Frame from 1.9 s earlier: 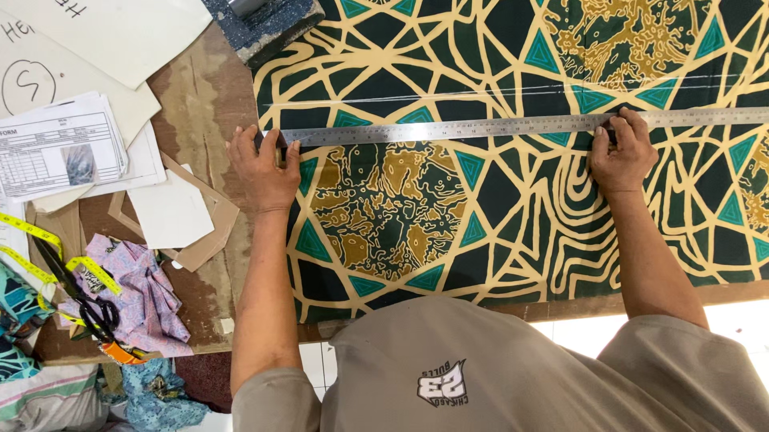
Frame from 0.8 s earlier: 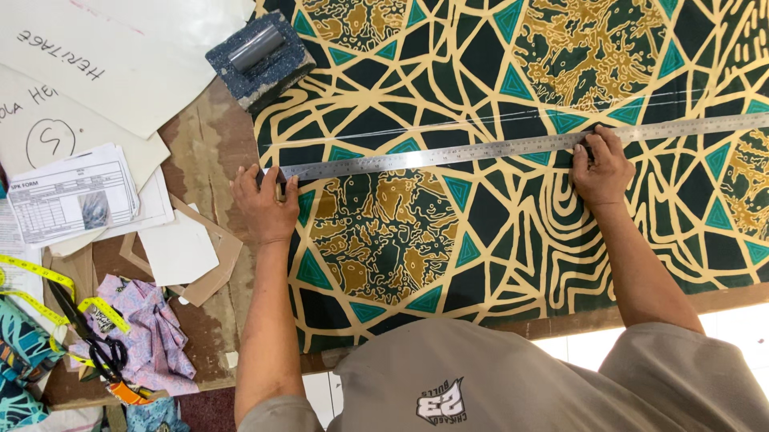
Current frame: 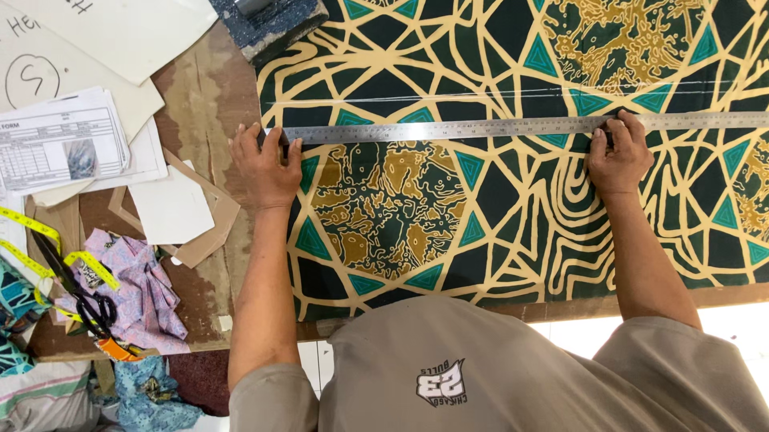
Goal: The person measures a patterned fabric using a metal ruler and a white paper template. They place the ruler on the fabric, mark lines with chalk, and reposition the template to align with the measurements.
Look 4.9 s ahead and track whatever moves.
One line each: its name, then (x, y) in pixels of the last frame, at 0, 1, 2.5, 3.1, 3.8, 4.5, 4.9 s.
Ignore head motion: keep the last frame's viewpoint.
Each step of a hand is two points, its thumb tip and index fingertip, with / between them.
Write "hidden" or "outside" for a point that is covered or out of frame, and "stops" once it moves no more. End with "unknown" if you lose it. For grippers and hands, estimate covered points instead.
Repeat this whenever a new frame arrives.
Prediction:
long metal ruler: (519, 127) (532, 127) (534, 125) (529, 128) (532, 138) (533, 158) (535, 221)
left hand: (299, 141)/(279, 130) (299, 142)/(279, 129) (299, 141)/(279, 128) (299, 147)/(279, 134) (296, 164)/(275, 146) (283, 185)/(276, 180) (287, 240)/(267, 232)
right hand: (602, 134)/(608, 126) (600, 131)/(608, 128) (600, 131)/(608, 127) (600, 135)/(605, 129) (598, 140)/(606, 126) (613, 156)/(615, 160) (598, 215)/(605, 216)

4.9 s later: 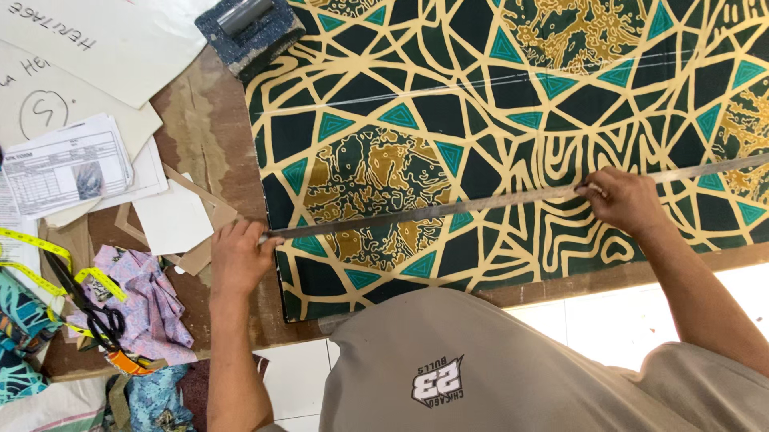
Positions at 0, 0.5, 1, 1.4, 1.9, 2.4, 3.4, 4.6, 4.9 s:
long metal ruler: (517, 198) (516, 259) (513, 265) (513, 264) (523, 254) (427, 169) outside outside outside
white paper template marked HERITAGE: (111, 42) (111, 42) (111, 42) (111, 42) (111, 42) (111, 42) outside hidden hidden
left hand: (282, 238)/(263, 233) (290, 305)/(276, 292) (291, 314)/(275, 300) (288, 316)/(273, 303) (305, 351)/(272, 335) (234, 365)/(219, 362) (72, 319)/(82, 333) (44, 319)/(59, 332) (64, 302)/(72, 309)
right hand: (581, 191)/(589, 191) (562, 262)/(580, 248) (557, 264)/(571, 244) (557, 266)/(572, 249) (575, 240)/(596, 218) (563, 149)/(601, 128) (176, 44)/(183, 57) unknown

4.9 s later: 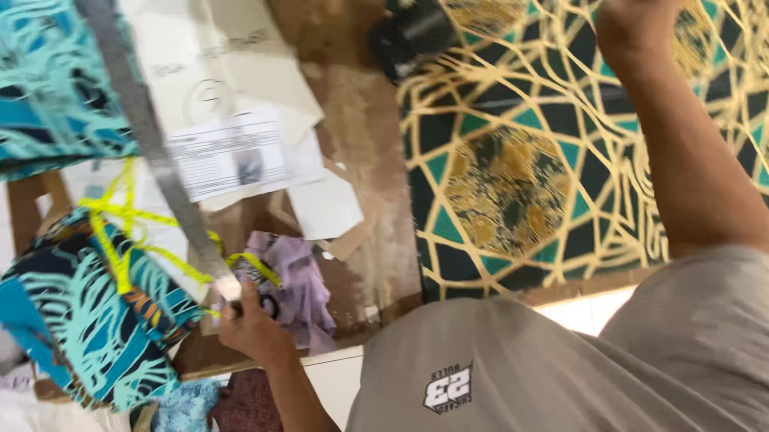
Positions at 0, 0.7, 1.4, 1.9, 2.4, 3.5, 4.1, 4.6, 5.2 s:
long metal ruler: (150, 138) (223, 134) (292, 167) (301, 189) stops
white paper template marked HERITAGE: hidden (638, 141) (597, 134) (634, 117) (631, 119) (638, 113) (643, 110) (631, 109) (631, 118)
left hand: (247, 284)/(251, 292) (284, 261)/(285, 283) (385, 231)/(366, 231) (440, 174)/(426, 183) (429, 177)/(421, 186) (408, 184)/(400, 194) (409, 183)/(402, 192) (406, 184)/(398, 193) (427, 175)/(422, 189)
right hand: (659, 15)/(651, 19) (750, 218)/(759, 212) (700, 174)/(702, 161) (688, 183)/(691, 167) (683, 190)/(695, 173) (681, 183)/(694, 166) (684, 181)/(693, 163) (677, 180)/(685, 166) (676, 179)/(688, 164)

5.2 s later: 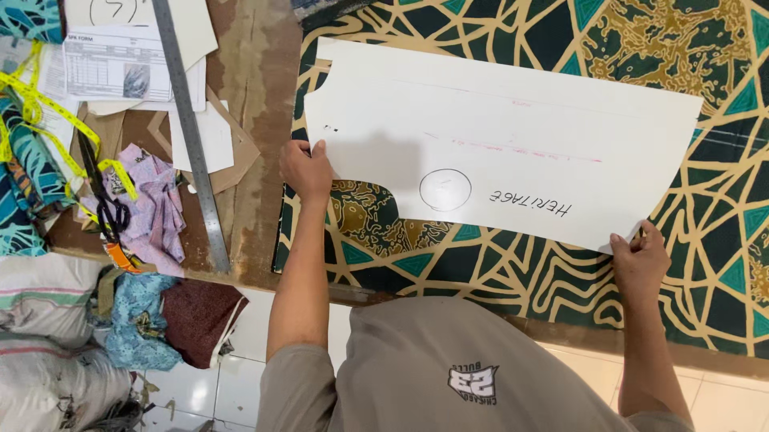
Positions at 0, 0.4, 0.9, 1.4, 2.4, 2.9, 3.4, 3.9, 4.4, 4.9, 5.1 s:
white paper template marked HERITAGE: (495, 142) (497, 139) (497, 134) (498, 135) (496, 134) (497, 144) (490, 162) (473, 146) (476, 142) (497, 149) (495, 144)
dark blue fabric weight with handle: (327, 10) (327, 10) (327, 10) (327, 10) (327, 10) (327, 10) outside outside (490, 117) (480, 128) (480, 128)
left hand: (322, 141)/(310, 154) (324, 142)/(311, 150) (311, 136)/(290, 134) (308, 138)/(307, 131) (322, 138)/(316, 126) (302, 43)/(287, 18) (339, 26)/outside (343, 7)/outside (478, 159)/(486, 103) (444, 167)/(430, 114) (338, 144)/(334, 124)
right hand: (614, 237)/(640, 225) (615, 236)/(641, 224) (615, 238)/(639, 225) (616, 239)/(638, 227) (614, 237)/(642, 225) (610, 235)/(637, 223) (593, 237)/(618, 226) (596, 231)/(620, 220) (596, 233)/(623, 219) (612, 221)/(617, 225) (561, 221)/(556, 215)

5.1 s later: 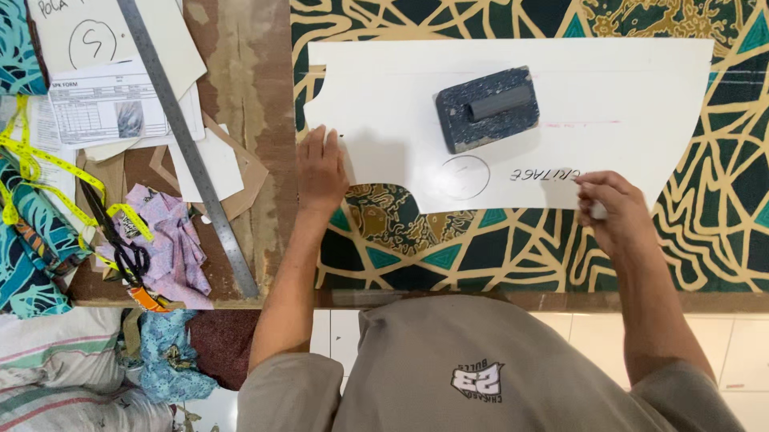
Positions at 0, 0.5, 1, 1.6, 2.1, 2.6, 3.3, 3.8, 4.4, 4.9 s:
small white tailor's chalk: (597, 211) (360, 147) (319, 103) (319, 112) (329, 98) (315, 118) (356, 181) (309, 105) (336, 89) (359, 76)
left hand: (343, 150)/(335, 130) (330, 164)/(315, 132) (325, 165)/(309, 137) (325, 165)/(311, 138) (298, 135)/(299, 118) (311, 111)/(315, 108) (305, 110)/(314, 106) (307, 125)/(297, 108) stops
right hand: (586, 190)/(580, 185) (357, 156)/(353, 142) (314, 104)/(318, 102) (318, 118)/(325, 110) (323, 101)/(327, 87) (313, 121)/(318, 115) (356, 191)/(360, 181) (327, 103)/(309, 93) (325, 111)/(321, 106) (357, 73)/(363, 72)

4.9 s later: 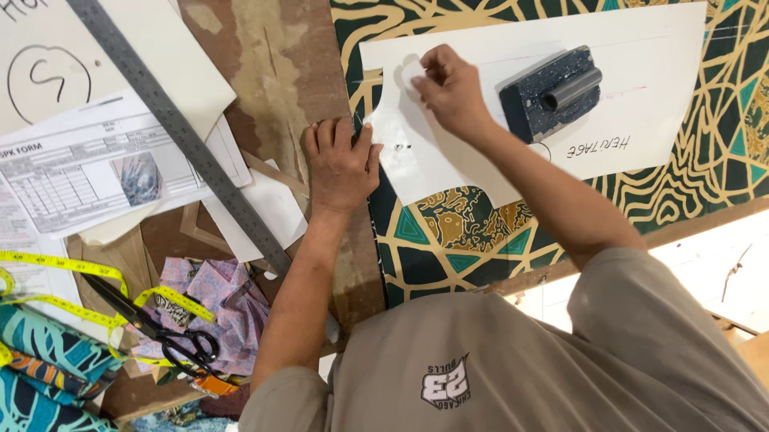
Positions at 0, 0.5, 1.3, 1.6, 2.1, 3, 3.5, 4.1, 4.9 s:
small white tailor's chalk: (418, 79) (393, 61) (399, 68) (383, 64) (370, 60) (372, 57) (371, 56) (375, 124) (374, 134)
left hand: (378, 146)/(367, 126) (378, 145)/(364, 128) (379, 144)/(366, 126) (378, 145)/(366, 127) (379, 145)/(367, 127) (377, 146)/(366, 128) (378, 145)/(365, 126) (379, 149)/(368, 141) (367, 120)/(370, 115)
right hand: (416, 76)/(424, 74) (394, 66)/(401, 61) (399, 74)/(400, 65) (400, 66)/(386, 59) (379, 64)/(371, 61) (374, 64)/(375, 56) (374, 61)/(377, 52) (378, 125)/(377, 111) (378, 142)/(376, 131)

